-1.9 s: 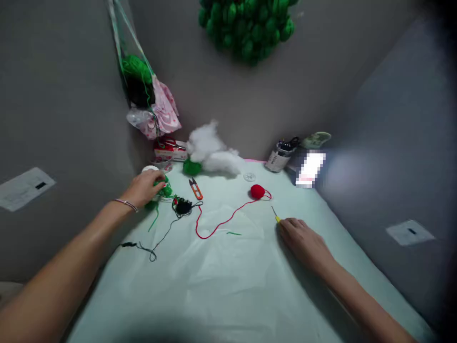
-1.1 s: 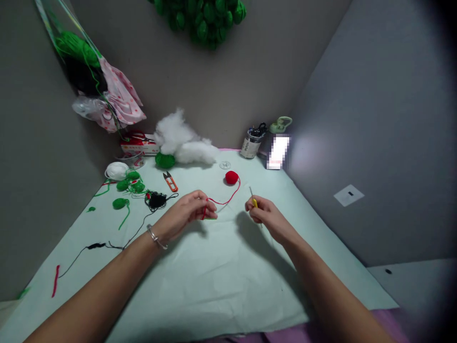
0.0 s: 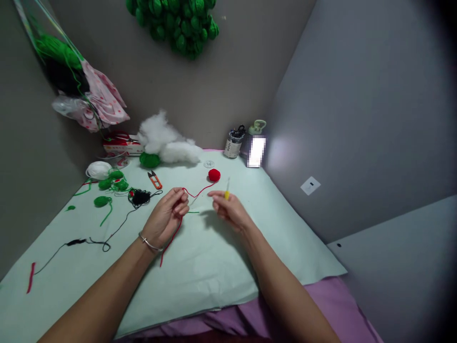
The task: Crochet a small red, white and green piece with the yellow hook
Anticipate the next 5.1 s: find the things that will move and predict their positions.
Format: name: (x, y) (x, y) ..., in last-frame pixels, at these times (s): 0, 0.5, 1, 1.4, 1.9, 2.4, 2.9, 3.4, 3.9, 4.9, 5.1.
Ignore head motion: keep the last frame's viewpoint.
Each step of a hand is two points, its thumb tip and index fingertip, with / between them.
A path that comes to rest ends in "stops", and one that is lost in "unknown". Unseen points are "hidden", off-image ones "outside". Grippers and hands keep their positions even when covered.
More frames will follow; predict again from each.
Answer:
yellow crochet hook: (227, 195) (226, 200) (195, 231) (218, 208) (228, 231) (226, 234) (230, 233) (226, 239) (236, 234) (215, 235) (213, 251)
red yarn: (185, 198) (195, 207) (177, 214) (200, 217) (207, 234) (207, 239) (210, 240) (202, 237) (206, 248) (188, 240) (190, 245)
left hand: (189, 191)/(182, 196) (192, 194)/(186, 198) (179, 185)/(173, 192) (193, 205)/(191, 194) (206, 237)/(204, 245) (203, 238)/(202, 244) (210, 245)/(204, 245) (204, 237)/(199, 229) (208, 249)/(207, 248) (183, 233)/(183, 236) (189, 236)/(187, 241)
right hand: (212, 197)/(209, 197) (210, 195)/(208, 197) (183, 243)/(181, 245) (203, 211)/(204, 217) (207, 230)/(210, 234) (206, 232)/(210, 237) (206, 233)/(212, 234) (228, 217)/(211, 228) (242, 221)/(225, 230) (233, 232)/(232, 240) (222, 254)/(216, 250)

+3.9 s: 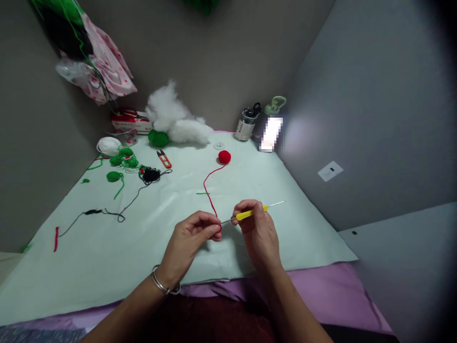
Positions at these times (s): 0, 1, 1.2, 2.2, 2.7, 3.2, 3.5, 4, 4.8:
yellow crochet hook: (251, 212) (227, 213) (225, 228) (230, 228) (243, 216) (236, 210) (242, 210) (226, 224) (236, 219)
red yarn: (218, 224) (199, 217) (201, 221) (212, 232) (206, 216) (210, 215) (210, 218) (209, 221) (216, 222)
left hand: (221, 225)/(219, 224) (195, 208)/(194, 211) (200, 212)/(199, 217) (214, 225)/(211, 228) (207, 214)/(207, 216) (205, 211)/(204, 212) (208, 214)/(207, 216) (215, 222)/(213, 227) (216, 231)/(217, 223)
right hand: (258, 200)/(238, 208) (246, 211)/(244, 218) (233, 231)/(227, 227) (213, 231)/(211, 240) (224, 211)/(223, 219) (220, 209)/(216, 217) (225, 212)/(225, 211) (206, 234)/(207, 237) (215, 221)/(217, 224)

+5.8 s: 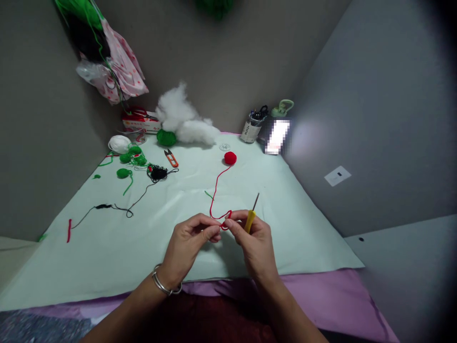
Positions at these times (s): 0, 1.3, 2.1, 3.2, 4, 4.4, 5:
yellow crochet hook: (249, 222) (260, 260) (252, 279) (242, 280) (258, 226) (261, 235) (265, 223)
red yarn: (224, 223) (217, 221) (215, 218) (218, 221) (220, 228) (223, 227) (231, 229)
left hand: (221, 225)/(221, 229) (219, 219)/(216, 222) (218, 217)/(213, 221) (220, 221)/(215, 228) (220, 223)/(221, 232) (227, 231)/(221, 235) (210, 213)/(209, 235)
right hand: (224, 219)/(226, 221) (234, 240)/(229, 243) (232, 254)/(222, 248) (228, 248)/(216, 238) (245, 226)/(236, 222) (238, 230)/(232, 228) (249, 221)/(244, 219)

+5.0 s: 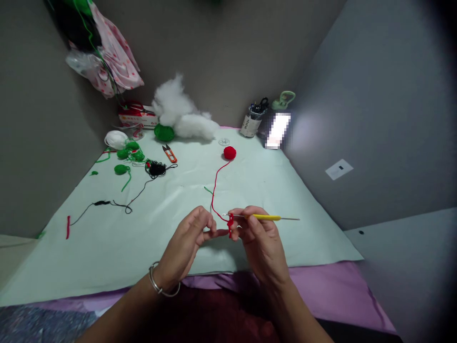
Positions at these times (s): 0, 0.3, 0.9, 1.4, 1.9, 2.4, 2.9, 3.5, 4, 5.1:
yellow crochet hook: (264, 217) (265, 226) (274, 222) (274, 223) (273, 226) (249, 269) (293, 221) (280, 235) (281, 235) (256, 264)
red yarn: (230, 224) (224, 232) (226, 218) (227, 215) (226, 217) (225, 220) (218, 215) (222, 218) (222, 219) (226, 220)
left hand: (208, 207)/(208, 229) (196, 182)/(210, 201) (215, 204)/(236, 203) (231, 218)/(233, 207) (231, 220)/(231, 206) (237, 223)/(226, 191) (230, 219)/(226, 191) (231, 219)/(223, 205) (231, 222)/(223, 219) (236, 226)/(228, 196)
right hand: (248, 215)/(243, 214) (245, 225)/(239, 225) (253, 219)/(246, 219) (251, 217)/(246, 217) (249, 220)/(243, 218) (233, 239)/(229, 227) (274, 217)/(265, 216) (252, 229)/(243, 226) (254, 227)/(245, 224) (236, 238)/(224, 225)

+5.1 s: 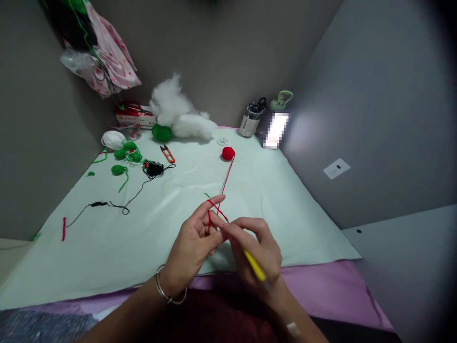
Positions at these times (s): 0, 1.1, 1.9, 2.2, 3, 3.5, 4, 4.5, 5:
yellow crochet hook: (254, 265) (269, 226) (275, 220) (273, 221) (277, 222) (245, 276) (285, 232) (264, 258) (279, 235)
red yarn: (224, 220) (226, 222) (225, 220) (225, 223) (231, 226) (230, 224) (229, 227) (226, 222) (227, 222)
left hand: (234, 227)/(226, 197) (232, 222)/(231, 203) (228, 218)/(229, 201) (229, 220)/(228, 201) (231, 222)/(234, 209) (235, 225)/(235, 204) (232, 224)/(234, 209) (234, 223)/(234, 206) (230, 220)/(233, 207)
right hand: (234, 239)/(222, 226) (244, 221)/(236, 218) (260, 216)/(253, 215) (254, 220)/(246, 221) (258, 222)/(247, 224) (235, 242)/(223, 232) (261, 228)/(251, 230) (238, 237)/(227, 227) (256, 227)/(247, 223)

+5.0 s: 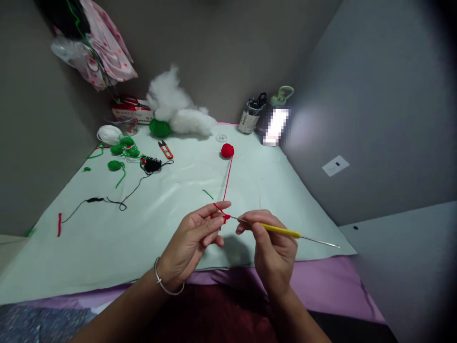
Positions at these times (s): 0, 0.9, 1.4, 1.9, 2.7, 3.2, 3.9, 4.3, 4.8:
yellow crochet hook: (278, 231) (269, 225) (280, 224) (276, 231) (283, 228) (247, 262) (286, 230) stops
red yarn: (225, 218) (227, 219) (224, 220) (235, 219) (229, 221) stops
left hand: (228, 216)/(231, 203) (230, 214)/(232, 203) (226, 213)/(229, 201) (236, 221)/(233, 198) (232, 219)/(232, 203) (233, 217)/(234, 203) (229, 215)/(230, 206) (230, 216)/(228, 213) (232, 218)/(229, 217)
right hand: (254, 223)/(246, 218) (245, 218)/(235, 217) (258, 218)/(251, 216) (246, 220)/(239, 216) (260, 224)/(249, 223) (234, 236)/(225, 223) (260, 222)/(252, 221) stops

